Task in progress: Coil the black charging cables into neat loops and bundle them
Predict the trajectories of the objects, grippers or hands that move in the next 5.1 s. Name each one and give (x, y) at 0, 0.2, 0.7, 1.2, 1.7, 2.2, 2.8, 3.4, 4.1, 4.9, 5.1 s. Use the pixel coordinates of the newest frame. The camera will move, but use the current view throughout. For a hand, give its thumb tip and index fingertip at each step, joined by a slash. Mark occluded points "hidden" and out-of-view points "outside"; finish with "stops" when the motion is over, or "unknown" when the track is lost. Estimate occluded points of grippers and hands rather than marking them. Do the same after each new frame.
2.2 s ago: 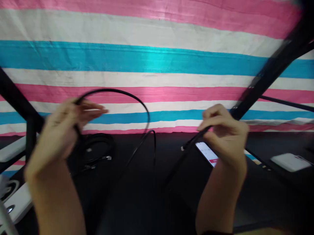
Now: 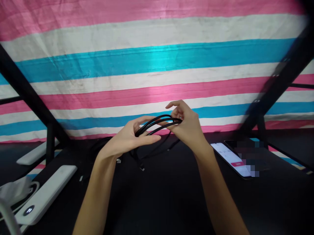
black charging cable: (155, 138) (151, 134) (152, 131) (150, 130) (143, 121) (144, 123) (149, 139) (155, 153) (156, 151) stops
left hand: (163, 137)/(163, 125) (149, 123)/(145, 129) (145, 114)/(136, 126) (138, 108)/(128, 124) (118, 109)/(122, 124) (124, 110)/(124, 129) (133, 129)/(136, 127) (141, 140)/(141, 135) (145, 144)/(142, 143) (147, 144)/(144, 141) (147, 138)/(145, 138)
right hand: (161, 121)/(162, 110) (162, 117)/(162, 119) (161, 114)/(171, 123) (167, 104)/(162, 112) (161, 110)/(166, 119) (162, 117)/(169, 126) (159, 127)/(155, 123) (167, 145)/(166, 144) (168, 147)/(171, 145) (170, 146)/(170, 141) (166, 142)/(168, 141)

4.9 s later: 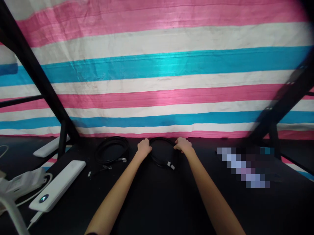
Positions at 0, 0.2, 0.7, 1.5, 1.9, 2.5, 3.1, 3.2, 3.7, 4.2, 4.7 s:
black charging cable: (162, 152) (161, 151) (168, 137) (171, 144) (174, 145) (163, 141) (159, 136) (161, 136) (190, 127) (175, 126) (162, 143)
left hand: (152, 145)/(149, 142) (152, 140)/(150, 140) (141, 112)/(139, 122) (160, 118)/(156, 134) (168, 122)/(155, 137) (165, 125)/(159, 117) (155, 114)/(151, 129) (155, 113)/(149, 129) (151, 115)/(149, 117) (148, 123)/(146, 121) (148, 145)/(146, 139)
right hand: (175, 150)/(175, 144) (171, 145)/(173, 144) (171, 123)/(167, 120) (170, 119)/(172, 132) (168, 126)/(162, 124) (164, 122)/(163, 119) (167, 117)/(162, 115) (169, 116)/(163, 116) (181, 112)/(183, 119) (172, 122)/(172, 123) (172, 148)/(173, 156)

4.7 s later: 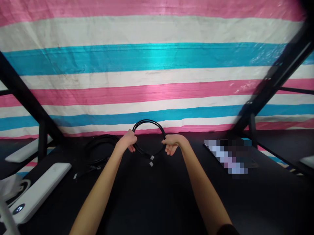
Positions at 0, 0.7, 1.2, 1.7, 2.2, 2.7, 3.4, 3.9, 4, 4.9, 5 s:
black charging cable: (149, 140) (151, 149) (153, 148) (146, 148) stops
black charging cable: (101, 150) (101, 150) (101, 150) (101, 150) (91, 148) (77, 134) hidden hidden hidden (98, 115) (95, 115)
left hand: (139, 141)/(137, 135) (142, 147)/(137, 146) (145, 146)/(141, 145) (122, 142)/(117, 141) (116, 137)/(112, 138) (92, 125)/(89, 126) (117, 98)/(121, 94) (121, 102)/(126, 97) (121, 103)/(126, 98) (46, 99)/(51, 93) (41, 102)/(46, 95)
right hand: (162, 144)/(164, 151) (164, 145)/(168, 149) (165, 145)/(166, 142) (164, 132)/(164, 131) (166, 129)/(165, 129) (166, 129)/(165, 130) (125, 144)/(122, 136) (134, 147)/(124, 141) (133, 148)/(125, 141) (198, 102)/(195, 102) (200, 102)/(198, 102)

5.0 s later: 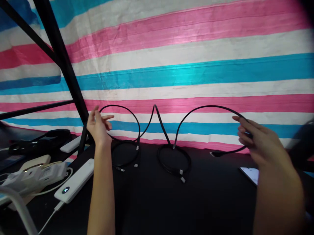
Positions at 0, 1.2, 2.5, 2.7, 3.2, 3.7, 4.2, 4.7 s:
black charging cable: (158, 127) (174, 129) (168, 133) (161, 135) (158, 137) (166, 148) (174, 151) (183, 147)
left hand: (97, 110)/(100, 105) (89, 114)/(94, 114) (95, 100)/(110, 106) (95, 100)/(110, 104) (84, 101)/(98, 103) (134, 114)/(139, 116) (140, 117)/(142, 122) (147, 115)/(152, 111)

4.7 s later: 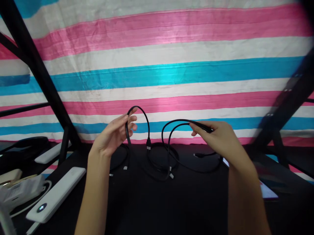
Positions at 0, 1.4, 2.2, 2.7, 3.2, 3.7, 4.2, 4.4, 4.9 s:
black charging cable: (166, 145) (161, 140) (163, 133) (169, 132) (167, 127) (171, 138) (173, 144) (173, 155) (161, 133)
left hand: (130, 116)/(135, 111) (149, 120)/(148, 124) (143, 112)/(138, 130) (156, 125)/(148, 131) (160, 125)/(157, 123) (158, 129)/(157, 138) (163, 134)/(150, 110) (168, 137)/(175, 128) (140, 111)/(142, 121)
right hand: (189, 124)/(191, 134) (174, 119)/(170, 125) (182, 113)/(179, 123) (186, 113)/(189, 128) (188, 123)/(188, 134) (183, 117)/(183, 128) (172, 126)/(174, 131) (163, 134)/(167, 136) (176, 117)/(183, 129)

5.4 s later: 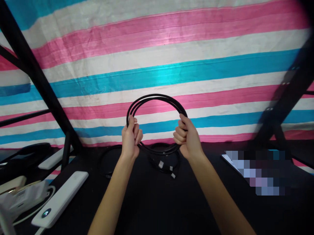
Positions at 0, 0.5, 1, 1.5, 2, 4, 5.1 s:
black charging cable: (157, 125) (156, 134) (162, 151) (165, 157) stops
black charging cable: (113, 161) (113, 161) (113, 161) (113, 161) (110, 160) (160, 136) (185, 140)
left hand: (132, 114)/(137, 122) (148, 135)/(145, 129) (151, 155)/(145, 147) (144, 147)/(140, 147) (132, 148)/(128, 149) (67, 117)/(74, 118) (157, 134)/(158, 135)
right hand: (175, 115)/(186, 131) (167, 131)/(171, 136) (170, 148)/(170, 151) (176, 149)/(178, 146) (168, 140)/(169, 140) (221, 114)/(217, 110) (235, 103)/(230, 100)

